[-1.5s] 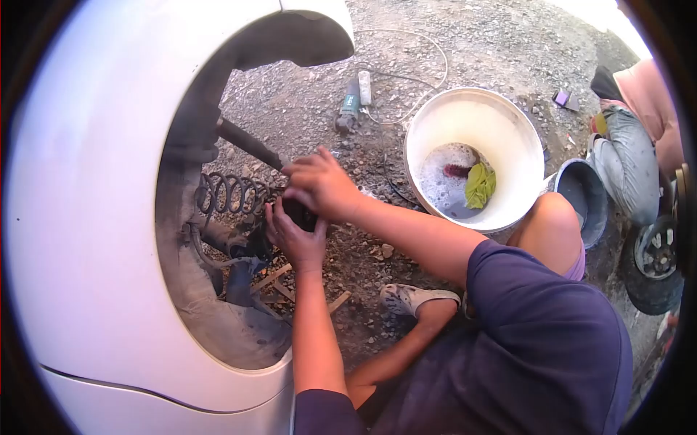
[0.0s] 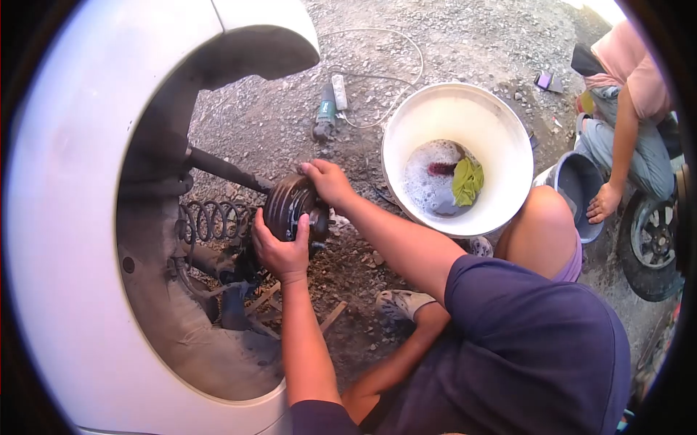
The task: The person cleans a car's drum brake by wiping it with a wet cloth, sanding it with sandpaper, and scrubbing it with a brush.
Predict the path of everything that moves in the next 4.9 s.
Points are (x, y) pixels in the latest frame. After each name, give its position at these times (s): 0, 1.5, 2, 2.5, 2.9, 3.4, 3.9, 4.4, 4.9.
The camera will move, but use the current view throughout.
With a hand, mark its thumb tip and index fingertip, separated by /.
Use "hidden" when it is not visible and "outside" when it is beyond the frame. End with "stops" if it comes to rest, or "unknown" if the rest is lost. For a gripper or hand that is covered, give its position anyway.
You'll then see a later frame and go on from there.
left hand: (304, 215)/(259, 209) (423, 175)/(389, 144) (262, 208)/(264, 200) (267, 206)/(268, 199) (265, 207)/(264, 200) (265, 206)/(265, 201) (261, 210)/(264, 201) stops
right hand: (298, 168)/(299, 176) (383, 161)/(382, 158) (311, 181)/(301, 173) (305, 179)/(295, 176) (297, 176)/(289, 174) (329, 212)/(316, 212) (305, 180)/(302, 182) (318, 226)/(306, 224) (322, 178)/(313, 178)

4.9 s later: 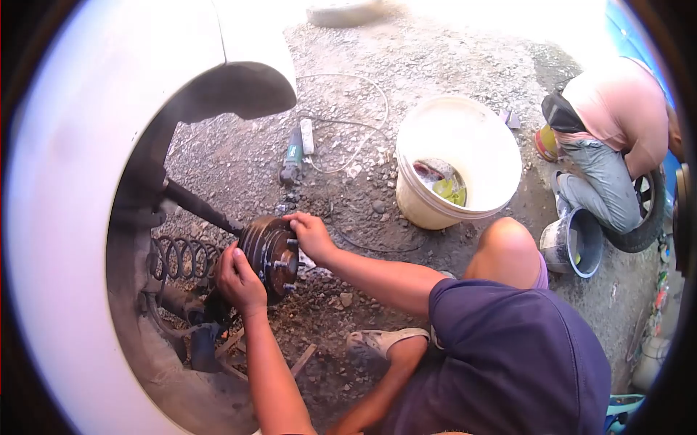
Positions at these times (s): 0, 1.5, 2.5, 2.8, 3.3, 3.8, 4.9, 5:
left hand: (235, 250)/(235, 243) (220, 258)/(231, 245) stops
right hand: (292, 221)/(284, 220) (263, 278)/(247, 274) (265, 264)/(250, 265) (263, 280)/(251, 280) (258, 273)/(244, 269) (269, 238)/(260, 236) (289, 214)/(283, 215) (299, 256)/(292, 256)

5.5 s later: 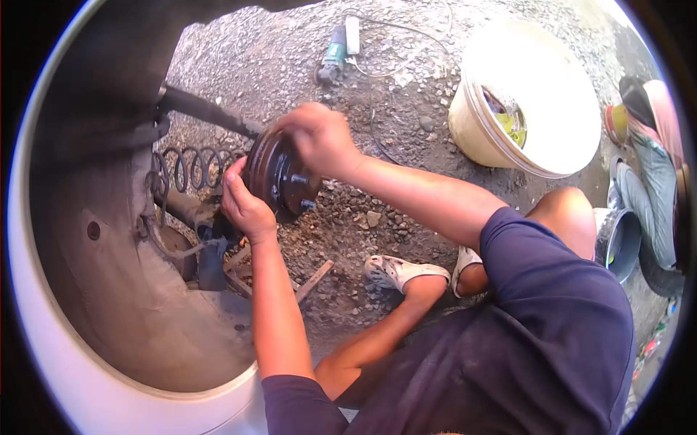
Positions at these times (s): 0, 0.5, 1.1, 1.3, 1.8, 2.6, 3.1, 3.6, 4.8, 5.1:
dark sandpaper piece: hidden hidden (317, 211) (353, 196) hidden hidden (289, 256) (311, 248) (277, 241) (270, 240)
left hand: (227, 172)/(242, 157) (226, 173)/(243, 157) (225, 176)/(241, 162) (224, 180)/(236, 167) (323, 297)/(320, 290) (326, 293)/(326, 287) (343, 283)/(331, 270) (308, 258)/(299, 239) (275, 212)/(273, 220) (274, 242)/(280, 246)
right hand: (291, 128)/(282, 126) (328, 132)/(319, 128) (321, 200)/(313, 196) (349, 179)/(344, 178) (260, 197)/(246, 204) (279, 221)/(262, 228) (288, 255)/(272, 256) (314, 242)/(310, 239) (387, 230)/(377, 221) (396, 221)/(387, 214)

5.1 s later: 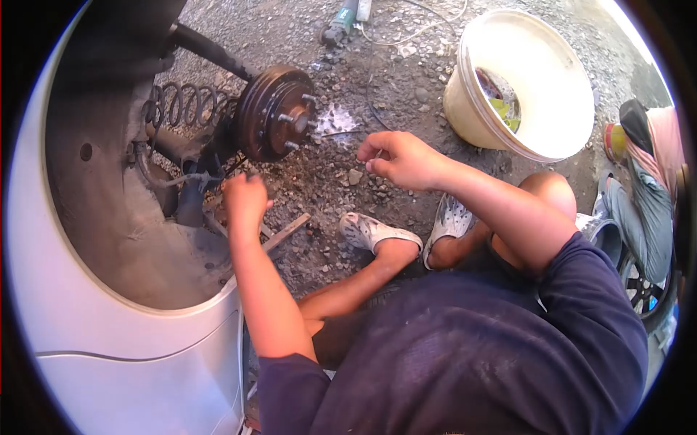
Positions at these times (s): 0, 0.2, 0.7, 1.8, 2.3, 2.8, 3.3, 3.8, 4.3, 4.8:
dark sandpaper piece: (251, 176) (267, 170) (299, 158) (313, 141) (269, 175) (301, 157) (298, 161) (211, 160) (230, 123) (229, 155)
left hand: (253, 178)/(258, 183) (261, 163)/(265, 165) (287, 151)/(292, 146) (306, 140)/(300, 124) (261, 164)/(260, 155) (297, 160)/(294, 142) (295, 165)/(295, 148) (203, 175)/(198, 143) (239, 114)/(233, 110) (237, 135)/(231, 135)
right hand: (372, 168)/(365, 161) (370, 173)/(361, 166) (376, 170)/(366, 163) (370, 164)/(357, 159) (365, 173)/(352, 169) (387, 165)/(375, 160) (380, 158)/(368, 153) (379, 176)/(365, 173) (377, 167)/(363, 162) (389, 160)/(374, 156)

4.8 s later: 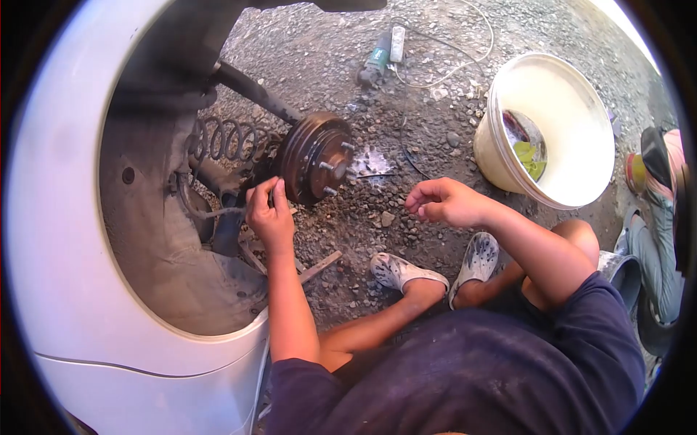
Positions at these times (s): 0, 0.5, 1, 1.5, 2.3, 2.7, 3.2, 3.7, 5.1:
dark sandpaper piece: (271, 197) (275, 193) (277, 204) (341, 205) (290, 218) (340, 198) hidden hidden hidden
left hand: (280, 179)/(274, 178) (284, 175)/(280, 174) (283, 189)/(281, 189) (325, 201)/(327, 196) (272, 216)/(280, 211) (333, 195)/(333, 185) (310, 206)/(312, 197) (302, 207)/(304, 198) (293, 202)/(298, 193)
right hand: (421, 212)/(408, 206) (423, 210)/(410, 204) (428, 216)/(411, 209) (415, 224)/(399, 216) (405, 229)/(390, 220) (416, 229)/(399, 219) (408, 227)/(391, 219) (413, 232)/(396, 223) (400, 247)/(382, 240)

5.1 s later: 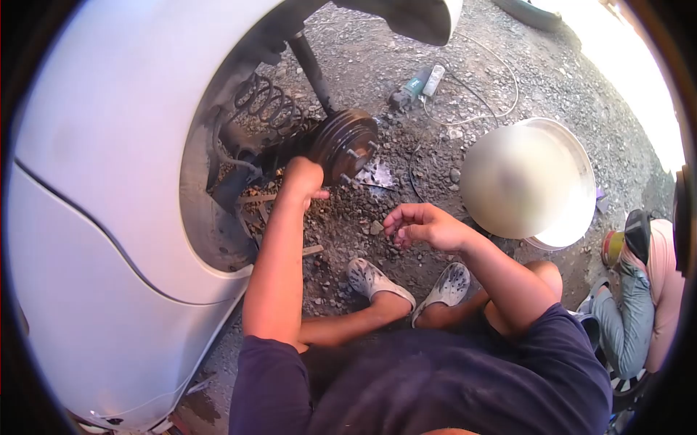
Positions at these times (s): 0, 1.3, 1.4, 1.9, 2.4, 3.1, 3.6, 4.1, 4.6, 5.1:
dark sandpaper piece: hidden (343, 199) (336, 189) hidden hidden (367, 167) (412, 160) (464, 155) (518, 152) hidden
left hand: (314, 173)/(319, 169) (355, 124)/(352, 103) (354, 123)/(354, 104) (347, 118)/(345, 95) (335, 116)/(328, 93) (336, 120)/(335, 101) (288, 111)/(291, 99) (318, 120)/(318, 107) (340, 136)/(340, 114) (357, 123)/(362, 107)
right hand: (401, 235)/(386, 226) (351, 198)/(346, 189) (346, 188)/(339, 178) (377, 126)/(369, 110) (381, 132)/(374, 114) (366, 164)/(356, 153) (324, 162)/(314, 136) (357, 144)/(348, 113) (541, 157)/(528, 152) (462, 188)/(457, 188)

